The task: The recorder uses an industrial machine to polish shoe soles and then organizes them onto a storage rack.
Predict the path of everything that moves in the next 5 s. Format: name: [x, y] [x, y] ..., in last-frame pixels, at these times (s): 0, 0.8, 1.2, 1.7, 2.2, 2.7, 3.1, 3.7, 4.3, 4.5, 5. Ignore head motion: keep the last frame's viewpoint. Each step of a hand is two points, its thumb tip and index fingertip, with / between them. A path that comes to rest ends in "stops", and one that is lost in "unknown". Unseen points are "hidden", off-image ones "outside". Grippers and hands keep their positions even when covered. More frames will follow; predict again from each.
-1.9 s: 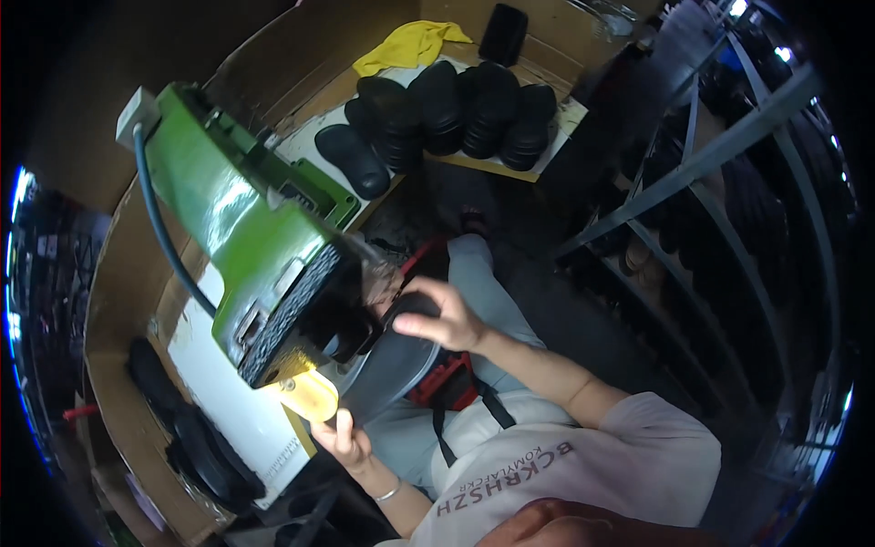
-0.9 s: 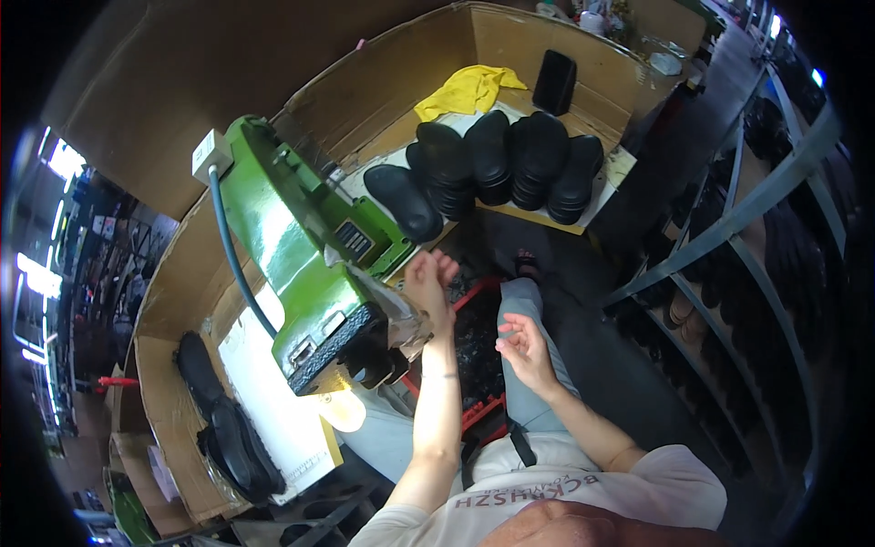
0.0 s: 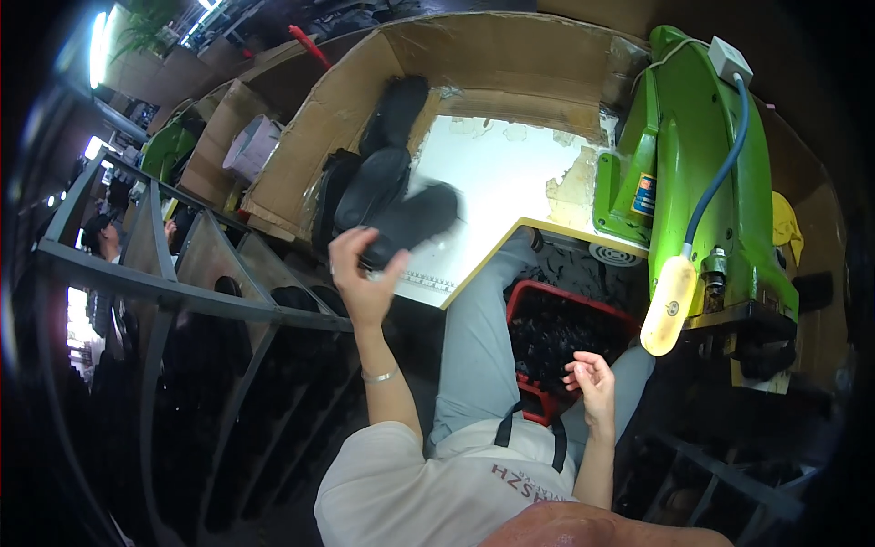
black shoe sole: [410, 223] [630, 388] [666, 385] [619, 355] [620, 366] [629, 389] [644, 387] [649, 391] [636, 362] [612, 355] [621, 381]
left hand: [405, 257]/[377, 234] [640, 362]/[640, 358] [640, 366]/[641, 359] [569, 338]/[575, 326] [590, 378]/[594, 360] [620, 355]/[618, 351] [630, 362]/[629, 350] [613, 356]/[613, 342] [573, 340]/[576, 323] [536, 339]/[530, 331] [577, 422]/[582, 411]
right hand: [579, 364]/[577, 354] [592, 428]/[606, 401] [708, 396]/[719, 382] [672, 354]/[688, 336] [638, 347]/[650, 335] [589, 432]/[597, 412] [616, 422]/[628, 402] [652, 444]/[663, 423] [680, 361]/[688, 344] [641, 358]/[658, 336] [632, 358]/[660, 330]

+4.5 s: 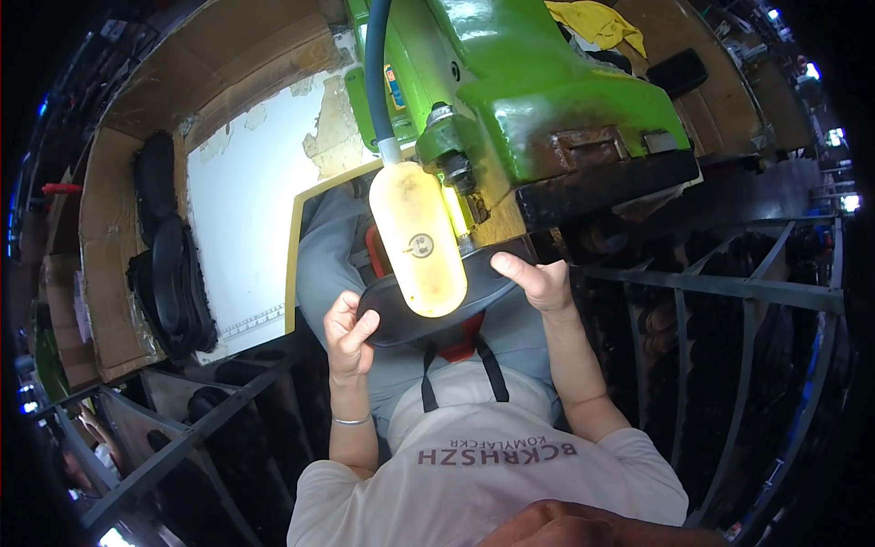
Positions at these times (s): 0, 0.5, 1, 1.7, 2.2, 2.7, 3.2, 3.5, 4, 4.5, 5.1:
black shoe sole: [444, 294] [485, 298] [496, 119] hidden hidden hidden hidden hidden hidden hidden hidden
black shoe sole: [171, 273] [171, 273] [168, 269] [463, 286] [507, 300] [544, 272] [466, 284] [454, 295] [475, 302] [471, 306] [484, 304]
left hand: [375, 311]/[366, 306] [487, 346]/[485, 332] [173, 299]/[154, 318] [430, 314]/[397, 254] [517, 250]/[505, 274] [493, 262]/[492, 256] [407, 301]/[408, 287] [417, 328]/[417, 311] [455, 272]/[450, 258] [454, 276]/[448, 260] [462, 276]/[456, 261]
right hand: [494, 264]/[499, 228] [484, 269]/[500, 218] [572, 184]/[560, 169] [500, 296]/[489, 275] [487, 342]/[485, 306] [597, 270]/[610, 247] [537, 250]/[547, 211] [485, 258]/[494, 230] [492, 277]/[496, 262] [485, 256]/[494, 233] [489, 365]/[485, 339]

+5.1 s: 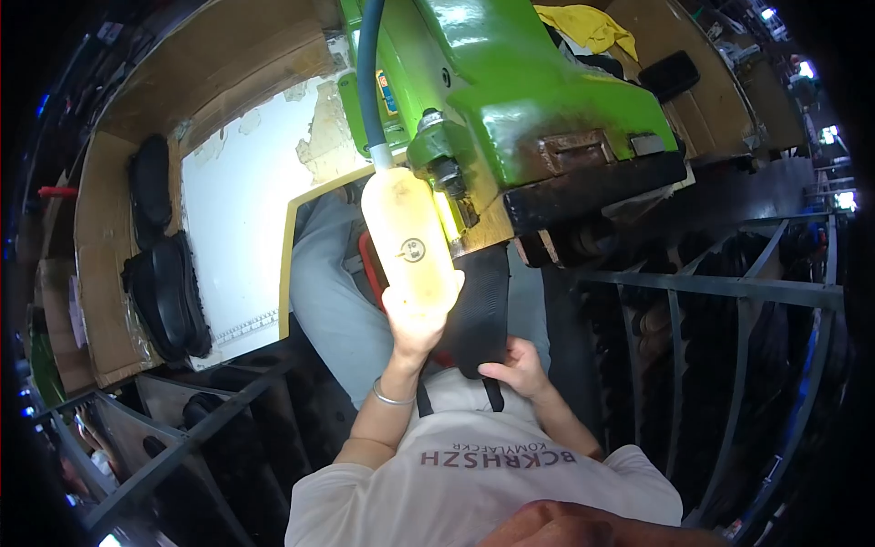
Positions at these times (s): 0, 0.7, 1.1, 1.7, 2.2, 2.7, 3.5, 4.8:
black shoe sole: [477, 309] [501, 275] [425, 298] [502, 296] [625, 83] [611, 74] hidden hidden
black shoe sole: [174, 290] [174, 290] [174, 290] [174, 290] [174, 284] [416, 305] [515, 301] [472, 289]
left hand: [456, 282]/[449, 266] [449, 276]/[436, 251] [365, 312]/[358, 310] [427, 328]/[422, 312] [189, 306]/[166, 313] [364, 351]/[339, 306] [487, 275]/[483, 267] [468, 310]/[454, 293]
right hand: [483, 371]/[479, 344] [576, 217]/[575, 203] [482, 260]/[489, 219] [517, 258]/[532, 226] [610, 105]/[635, 103] [472, 284]/[470, 248] [537, 341]/[538, 307] [503, 246]/[513, 221]

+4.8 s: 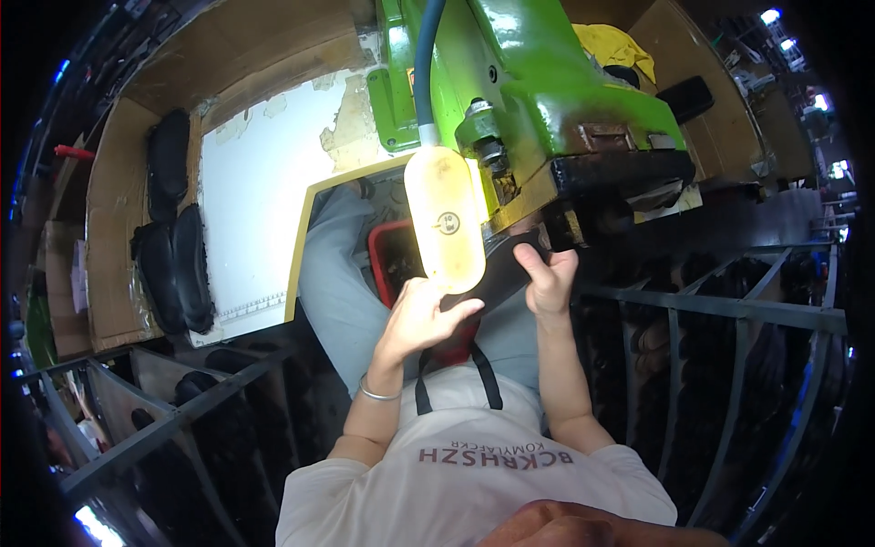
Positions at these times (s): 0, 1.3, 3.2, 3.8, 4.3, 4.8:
black shoe sole: [485, 280] [463, 284] [473, 292] [468, 279] [490, 299] [595, 251]
left hand: [476, 307]/[464, 289] [435, 295]/[411, 276] [439, 319]/[430, 309] [407, 279]/[405, 270] [476, 316]/[470, 296] [324, 265]/[309, 251]
right hand: [516, 246]/[527, 223] [521, 251]/[534, 227] [506, 259]/[524, 212] [523, 249]/[536, 233] [483, 260]/[511, 215] [605, 227]/[614, 205]

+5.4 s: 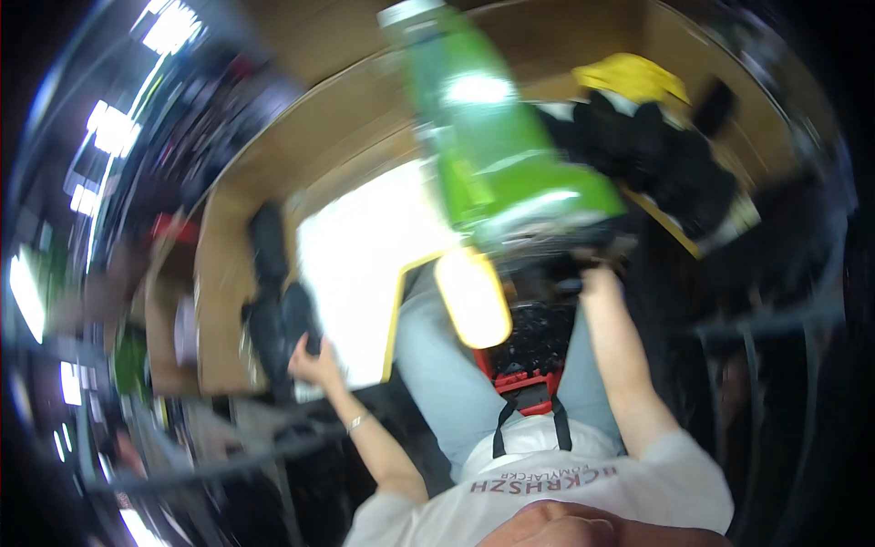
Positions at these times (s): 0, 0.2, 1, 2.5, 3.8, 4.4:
black shoe sole: [301, 321] [358, 324] [572, 359] [524, 351] [555, 353] [573, 351]
left hand: [325, 341]/[306, 338] [363, 351]/[335, 346] [563, 342]/[562, 343] [485, 374]/[482, 365] [541, 327]/[540, 320] [557, 316]/[551, 309]
right hand: [572, 190]/[567, 180] [568, 258]/[547, 248] [552, 403]/[556, 372] [571, 324]/[575, 285] [559, 365]/[564, 342] [563, 403]/[563, 380]

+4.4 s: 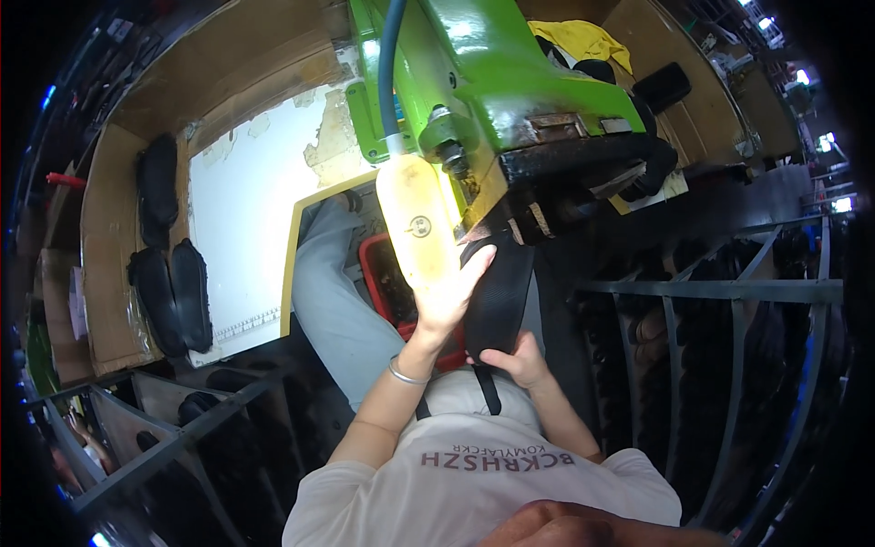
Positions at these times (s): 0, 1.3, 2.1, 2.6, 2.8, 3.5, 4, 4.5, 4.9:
black shoe sole: [498, 298] [540, 275] [534, 281] [455, 280] [476, 271] [443, 314] [482, 298] [472, 308] [495, 295]
left hand: [480, 258]/[473, 250] [483, 289]/[479, 271] [471, 276]/[458, 260] [397, 283]/[388, 270] [417, 292]/[405, 277] [415, 354]/[398, 354] [477, 300]/[467, 275] [464, 308]/[441, 291] [487, 299]/[474, 280]
right hand: [486, 355]/[483, 330] [597, 276]/[599, 258] [590, 280]/[594, 258] [532, 241]/[528, 219] [546, 234]/[546, 211] [467, 254]/[475, 227] [502, 249]/[535, 240] [464, 276]/[489, 253] [509, 256]/[521, 242]

